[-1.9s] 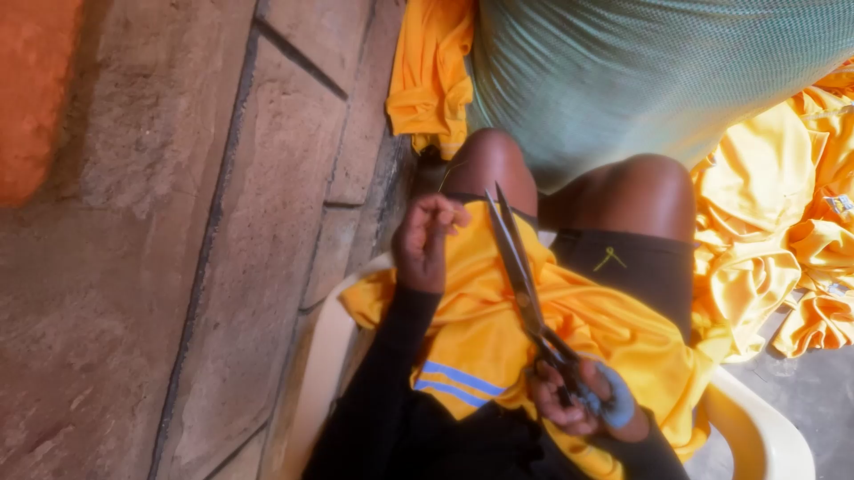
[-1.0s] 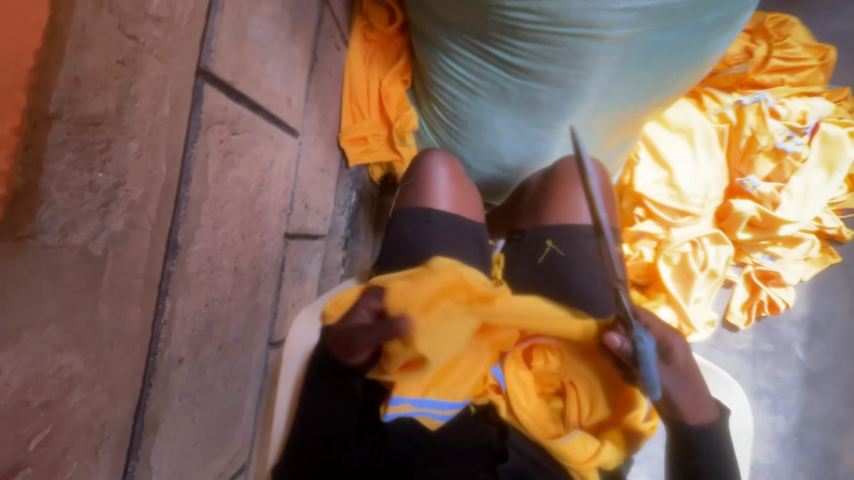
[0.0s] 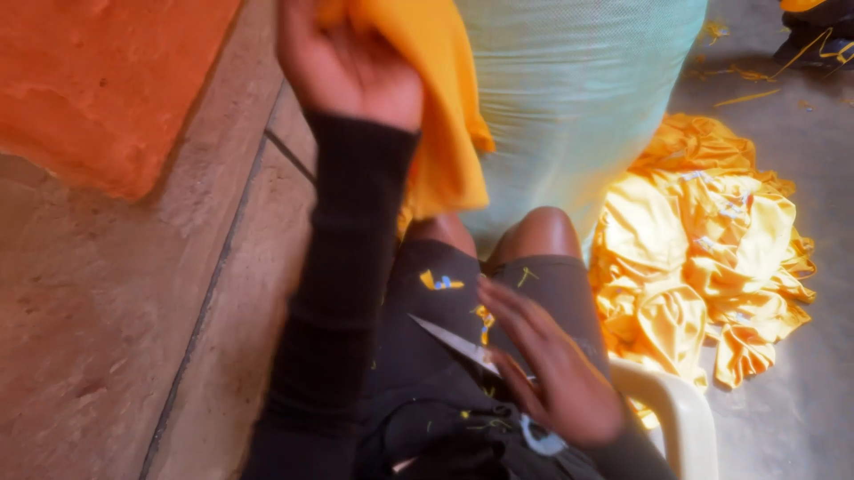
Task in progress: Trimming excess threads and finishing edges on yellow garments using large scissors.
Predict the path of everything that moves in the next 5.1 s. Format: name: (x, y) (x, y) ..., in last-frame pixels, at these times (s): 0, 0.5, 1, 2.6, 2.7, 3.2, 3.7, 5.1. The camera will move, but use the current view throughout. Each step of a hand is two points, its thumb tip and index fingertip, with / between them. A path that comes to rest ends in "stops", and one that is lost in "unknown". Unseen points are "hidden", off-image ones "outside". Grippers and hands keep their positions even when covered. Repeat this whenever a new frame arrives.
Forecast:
large scissors with blue-wrapped handle: (486, 359) (499, 370) (499, 370) (499, 370) (499, 370) (499, 370) (494, 377) (527, 245)
yellow jersey with blue sleeve stripes: (430, 100) (458, 239) (513, 249) (413, 228) (415, 224) (480, 166) (494, 271) (502, 257)
left hand: (342, 2)/outside (348, 175)/(368, 158) (321, 196)/(341, 181) (347, 223)/(383, 214) (350, 213)/(391, 206) (316, 196)/(320, 167) (391, 318)/(393, 300) (430, 394)/(440, 379)
right hand: (493, 353)/(482, 295) (461, 159)/(460, 152) (534, 227)/(530, 216) (588, 284)/(591, 247) (495, 280)/(512, 215) (661, 164)/(652, 136) (522, 414)/(523, 386) (512, 295)/(501, 292)

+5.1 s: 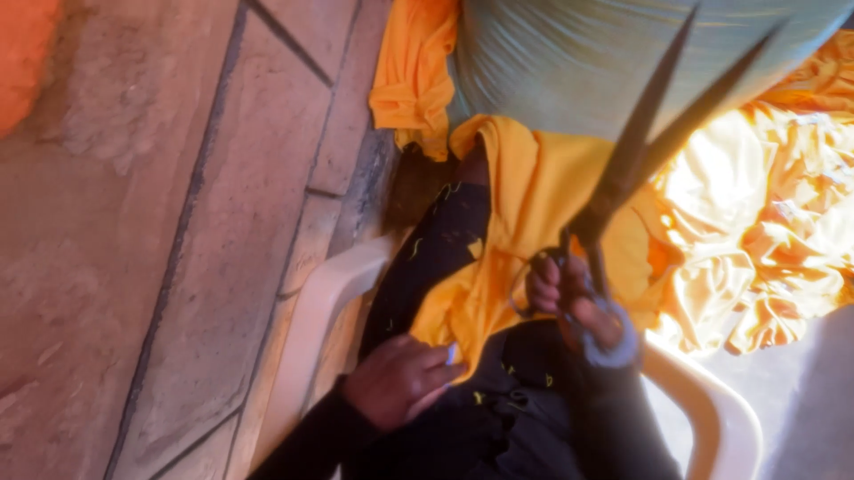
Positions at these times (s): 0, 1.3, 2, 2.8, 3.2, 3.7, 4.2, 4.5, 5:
large scissors with blue-wrapped handle: (596, 216) (493, 238) (494, 242) (485, 322) (461, 304) (490, 315) (487, 330) (473, 316) (456, 301)
yellow jersey with blue sleeve stripes: (560, 227) (538, 213) (535, 206) (540, 206) stops
left hand: (446, 387)/(460, 373) (422, 265)/(412, 244) (391, 212)/(396, 213) (396, 220)/(395, 227) (410, 233)/(406, 243) (388, 220)/(382, 227) (396, 222)/(390, 231) (396, 221)/(392, 230) (397, 230)/(392, 237)
right hand: (578, 311)/(556, 288) (490, 297)/(480, 294) (495, 295)/(487, 295) (551, 379)/(521, 398) (508, 351)/(485, 366) (559, 366)/(523, 386) (553, 382)/(522, 399) (529, 367)/(503, 385) (503, 344)/(482, 362)

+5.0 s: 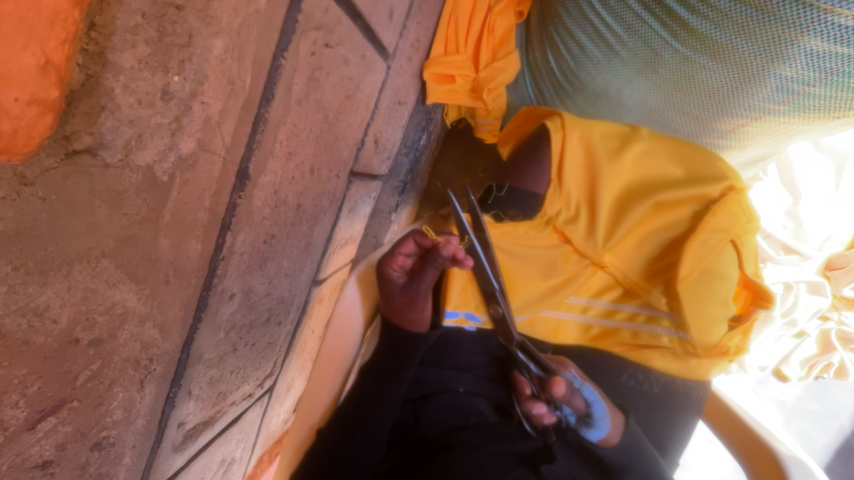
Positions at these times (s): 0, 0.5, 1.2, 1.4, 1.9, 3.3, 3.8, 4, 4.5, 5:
large scissors with blue-wrapped handle: (503, 324) (551, 293) (574, 255) (575, 252) (574, 252) (551, 337) (554, 313) (530, 277) stops
yellow jersey with blue sleeve stripes: (624, 244) (620, 249) (638, 255) (645, 258) (644, 257) (652, 262) (634, 262) stops
left hand: (449, 245)/(441, 251) (479, 284)/(447, 242) (524, 284)/(525, 268) (472, 246)/(473, 245) (537, 285)/(549, 258) (512, 251)/(517, 252) (475, 290)/(447, 258) (479, 306)/(453, 270) (480, 272)/(479, 268) (477, 280)/(454, 234)
right hand: (554, 386)/(524, 392) (599, 379)/(552, 378) (585, 301)/(545, 313) (585, 298)/(547, 311) (582, 299)/(545, 312) (584, 399)/(570, 414) (595, 393)/(563, 397) (550, 330)/(527, 347) (539, 317)/(521, 338) (537, 316)/(519, 336)

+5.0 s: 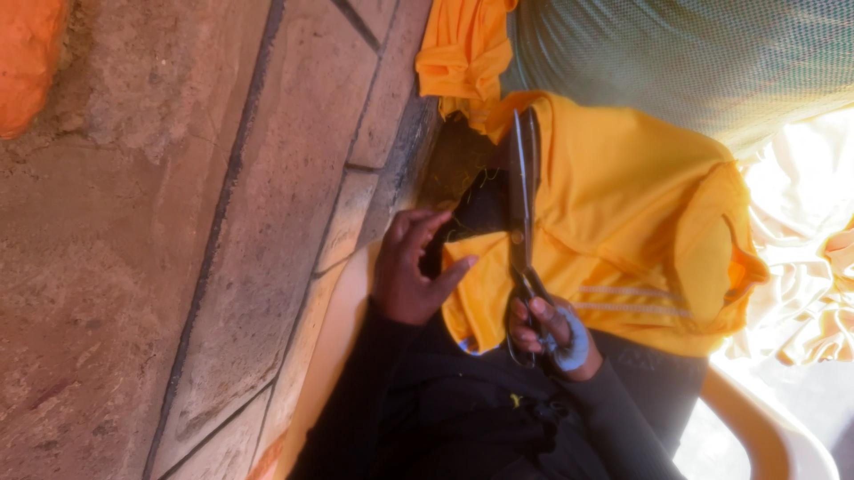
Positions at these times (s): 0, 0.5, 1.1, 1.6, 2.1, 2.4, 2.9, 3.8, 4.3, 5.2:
large scissors with blue-wrapped handle: (522, 253) (520, 255) (519, 256) (543, 352) (529, 343) (508, 319) (554, 267) (525, 265) (541, 288) (535, 346)
left hand: (471, 258)/(447, 213) (466, 244)/(475, 236) (473, 247)/(467, 231) (452, 225)/(450, 226) (460, 228)/(458, 238) (463, 237)/(463, 247) (491, 309)/(476, 314) (472, 265)/(426, 211) (481, 248)/(483, 247) (471, 262)/(472, 266)
right hand: (533, 295)/(516, 317) (530, 297)/(518, 319) (528, 298)/(515, 319) (630, 417)/(585, 438) (600, 403)/(568, 426) (567, 354)/(549, 394) (604, 341)/(561, 352) (542, 314)/(519, 327) (564, 349)/(543, 355) (600, 420)/(571, 428)

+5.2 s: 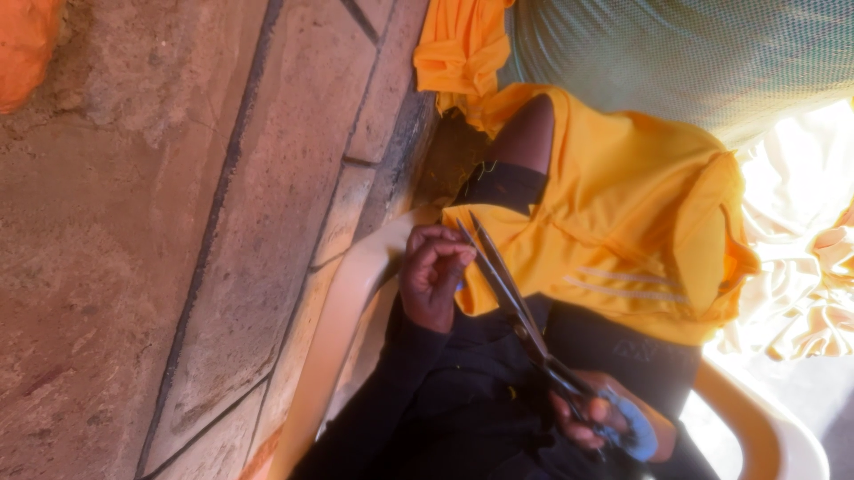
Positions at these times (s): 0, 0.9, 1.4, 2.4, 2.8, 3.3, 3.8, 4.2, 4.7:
large scissors with blue-wrapped handle: (530, 337) (532, 308) (550, 331) (532, 304) (558, 199) (551, 209) (536, 214) (565, 319) (580, 341)
yellow jersey with blue sleeve stripes: (619, 223) (620, 222) (620, 222) (624, 226) (641, 225) stops
left hand: (466, 253)/(467, 257) (472, 247)/(434, 206) (453, 220)/(455, 220) (482, 266)/(441, 234) (496, 331)/(491, 322) (424, 239)/(427, 231) (486, 268)/(462, 279) (477, 268)/(479, 258) (476, 269)/(478, 252)
right hand: (594, 409)/(564, 419) (594, 376)/(555, 387) (622, 405)/(576, 412) (582, 378)/(558, 382) (571, 254)/(538, 273) (561, 261)/(530, 276) (539, 268)/(519, 284) (558, 407)/(585, 383) (562, 428)/(611, 391)

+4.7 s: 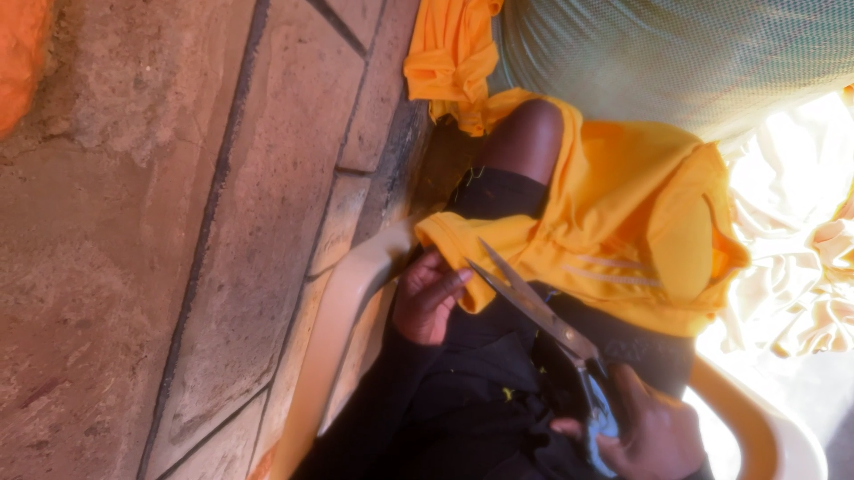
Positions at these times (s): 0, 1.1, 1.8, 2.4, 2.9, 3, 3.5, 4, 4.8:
large scissors with blue-wrapped handle: (574, 341) (556, 331) (563, 334) (562, 331) (567, 328) (569, 329) (577, 334) (586, 334) (557, 320)
left hand: (466, 273)/(469, 256) (471, 281)/(475, 266) (479, 288)/(479, 269) (490, 294)/(483, 271) (493, 297)/(483, 278) (487, 292)/(480, 282) (461, 273)/(468, 259) (455, 274)/(463, 257) (468, 282)/(469, 257)
right hand: (558, 429)/(607, 391) (538, 412)/(581, 355) (559, 410)/(606, 390) (555, 419)/(602, 366) (575, 402)/(613, 373) (574, 397)/(616, 375) (575, 421)/(614, 375) (581, 422)/(624, 378) (551, 409)/(589, 357)

